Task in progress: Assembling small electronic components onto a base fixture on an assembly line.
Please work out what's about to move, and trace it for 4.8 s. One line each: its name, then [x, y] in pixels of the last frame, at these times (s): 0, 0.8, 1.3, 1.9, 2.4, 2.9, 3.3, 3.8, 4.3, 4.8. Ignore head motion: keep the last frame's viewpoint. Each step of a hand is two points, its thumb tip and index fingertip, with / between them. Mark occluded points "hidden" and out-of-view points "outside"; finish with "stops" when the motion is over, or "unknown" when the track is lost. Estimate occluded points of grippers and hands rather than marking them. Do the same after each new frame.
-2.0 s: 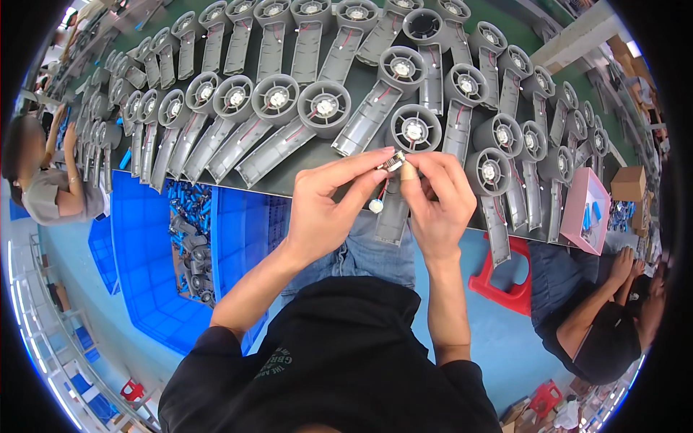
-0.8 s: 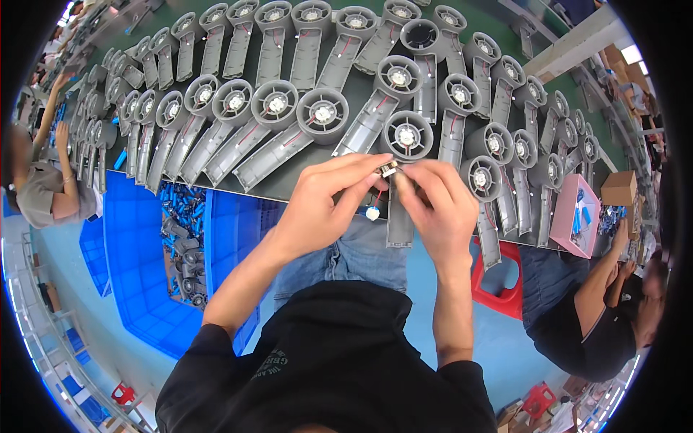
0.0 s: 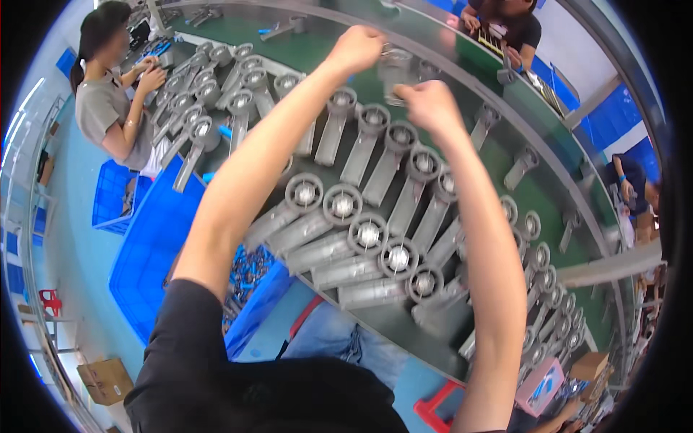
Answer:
gray handheld fan housing: [395, 74] [502, 151] [502, 151] [502, 151] hidden hidden hidden hidden hidden hidden
gray handheld fan housing: hidden [384, 62] [449, 207] [447, 328] [455, 346] stops
blue battery with wired circuit board: hidden hidden [543, 381] [551, 393] [438, 358] [396, 346] [386, 338] [374, 328] [363, 318] [416, 337]
left hand: [380, 44]/[381, 53] [388, 69]/[384, 49] [415, 239]/[455, 192] [426, 352]/[443, 332] [410, 365]/[442, 368] [398, 344]/[421, 328] [423, 346]/[435, 340] [429, 347]/[430, 341] [419, 334]/[426, 330] [415, 330]/[434, 315]
right hand: [394, 94]/[407, 108] [481, 169]/[482, 170] [544, 368]/[549, 370] [552, 385]/[562, 381] [432, 371]/[440, 353] [447, 362]/[449, 352] [434, 355]/[443, 348] [433, 350]/[439, 342] [438, 338]/[441, 329] [433, 333]/[440, 330]

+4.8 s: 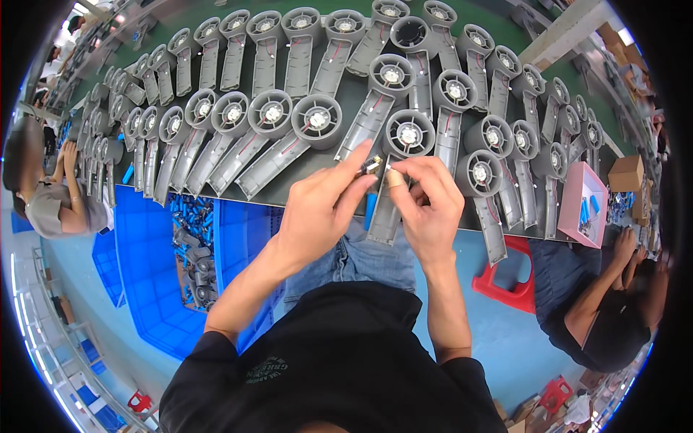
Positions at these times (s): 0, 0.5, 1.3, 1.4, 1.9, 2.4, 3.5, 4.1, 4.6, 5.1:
gray handheld fan housing: [398, 165] [398, 165] [393, 168] [392, 167] [395, 171] [391, 183] outside stops
blue battery with wired circuit board: [371, 192] [374, 195] [378, 183] [378, 181] [368, 212] [389, 171] [217, 6] stops
gray handheld fan housing: hidden hidden hidden hidden hidden hidden outside [357, 138] [394, 160] [404, 158]
blue battery with wired circuit board: hidden hidden hidden hidden hidden hidden hidden hidden [595, 208] [610, 188]
left hand: [363, 183]/[372, 150] [368, 193]/[383, 160] [363, 195]/[378, 164] [365, 194]/[377, 164] [364, 193]/[383, 166] [374, 167]/[396, 156] [155, 16]/[154, 14] [318, 207]/[326, 171] [385, 228]/[383, 190] [397, 206]/[410, 190]
right hand: [392, 176]/[397, 168] [393, 177]/[397, 169] [389, 180]/[395, 174] [389, 180]/[397, 174] [393, 181]/[398, 177] [420, 226]/[417, 236] outside/[406, 2] [594, 208]/[597, 211] [601, 210]/[604, 210] [606, 186]/[614, 191]

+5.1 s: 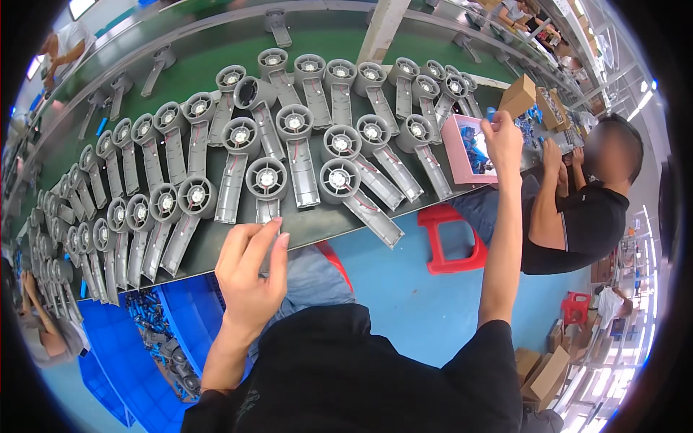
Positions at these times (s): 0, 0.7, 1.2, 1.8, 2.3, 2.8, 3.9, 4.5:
gray handheld fan housing: [266, 199] [266, 199] [266, 199] [266, 199] [266, 199] [266, 199] [263, 212] [153, 66]
blue battery with wired circuit board: [489, 117] [301, 248] [221, 236] [209, 232] [238, 213] [246, 230] [259, 217] [120, 73]
left hand: [272, 239]/[273, 222] [262, 208]/[278, 187] [270, 242]/[276, 224] [270, 221]/[269, 207] [250, 218]/[250, 205] [255, 229]/[249, 203] [261, 235]/[260, 208] [134, 71]/[138, 67]
right hand: [485, 118]/[496, 117] [315, 239]/[314, 228] [310, 228]/[306, 215] [279, 223]/[289, 207] [267, 213]/[265, 204] [265, 215]/[265, 205] [286, 236]/[293, 235] [160, 77]/[180, 78]

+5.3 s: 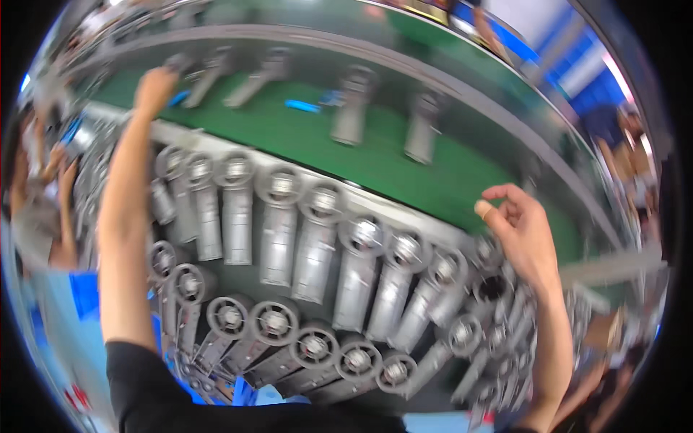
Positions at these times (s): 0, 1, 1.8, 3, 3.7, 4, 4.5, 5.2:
gray handheld fan housing: [177, 67] [427, 377] [444, 412] [444, 412] [444, 412] [444, 412] outside [363, 113]
blue battery with wired circuit board: hidden [580, 383] [408, 400] [423, 387] [419, 389] [419, 390] [434, 408] [325, 114]
left hand: [164, 84]/[165, 81] [393, 415]/[410, 403] [414, 406]/[429, 398] [416, 393]/[431, 382] [410, 397]/[426, 384] [411, 398]/[428, 387] [432, 404]/[445, 388] [209, 60]/[200, 61]
right hand: [484, 208]/[488, 202] [588, 369]/[592, 361] [449, 403]/[451, 394] [429, 383]/[435, 381] [425, 385]/[433, 385] [425, 384]/[434, 385] [434, 410]/[431, 410] [385, 117]/[396, 131]

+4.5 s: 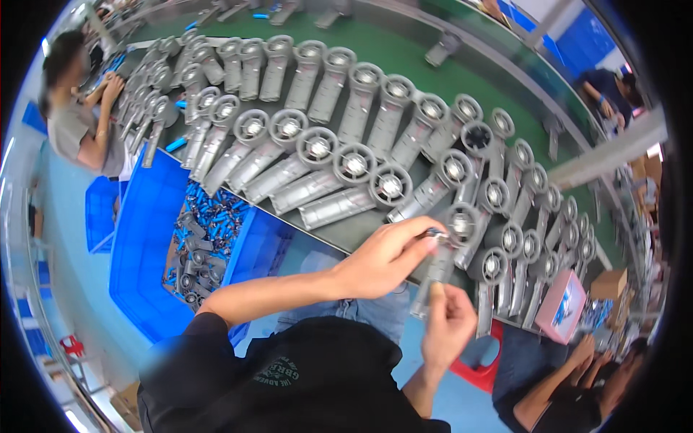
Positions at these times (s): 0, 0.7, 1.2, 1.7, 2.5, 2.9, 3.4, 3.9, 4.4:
gray handheld fan housing: [446, 254] [371, 9] [499, 77] [499, 77] [499, 77] [499, 77] [499, 77] hidden hidden
blue battery with wired circuit board: [435, 235] [349, 20] [349, 20] [349, 20] [349, 20] [349, 20] [349, 20] hidden hidden
gray handheld fan housing: hidden hidden [228, 10] outside [442, 235] [442, 238] [448, 239] stops
blue battery with wired circuit board: hidden hidden hidden hidden [573, 315] [582, 319] [586, 303] [453, 278] [434, 267]
left hand: [432, 238]/[446, 225] outside [214, 26]/[213, 23] [197, 16]/outside [395, 286]/[414, 264] [398, 293]/[414, 265] [402, 282]/[411, 260] [439, 276]/[464, 263] [420, 257]/[427, 247]
right hand: [436, 282]/[433, 284] [395, 42]/[405, 55] [453, 70]/[460, 76] [584, 293]/[584, 298] [574, 314]/[585, 311] [589, 316]/[597, 313] [591, 304]/[607, 297] [439, 290]/[476, 238] [442, 262]/[447, 253]

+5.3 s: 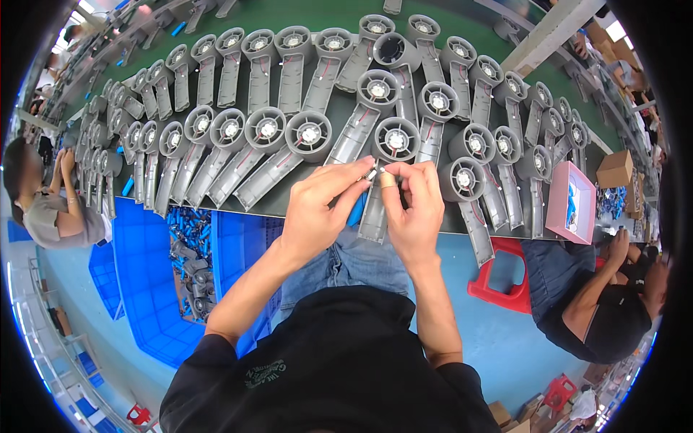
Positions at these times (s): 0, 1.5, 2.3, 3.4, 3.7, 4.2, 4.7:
gray handheld fan housing: [388, 168] [388, 168] [391, 170] outside outside stops
blue battery with wired circuit board: [361, 199] [366, 203] [367, 204] [220, 18] stops
gray handheld fan housing: hidden hidden hidden [173, 14] [173, 14] [171, 16] outside
gray handheld fan housing: hidden hidden hidden [127, 45] [127, 45] [122, 47] [107, 52]
left hand: [361, 185]/[368, 159] [360, 186]/[375, 163] [361, 180]/[376, 161] [171, 14]/[171, 16] [124, 65]/[116, 64] [128, 67]/[125, 64] [116, 55]/[114, 58]
right hand: [384, 177]/[391, 169] [380, 177]/[387, 171] [385, 181]/[395, 177] [273, 9]/[295, 12] [208, 2]/[232, 7] [178, 28]/[182, 33] outside

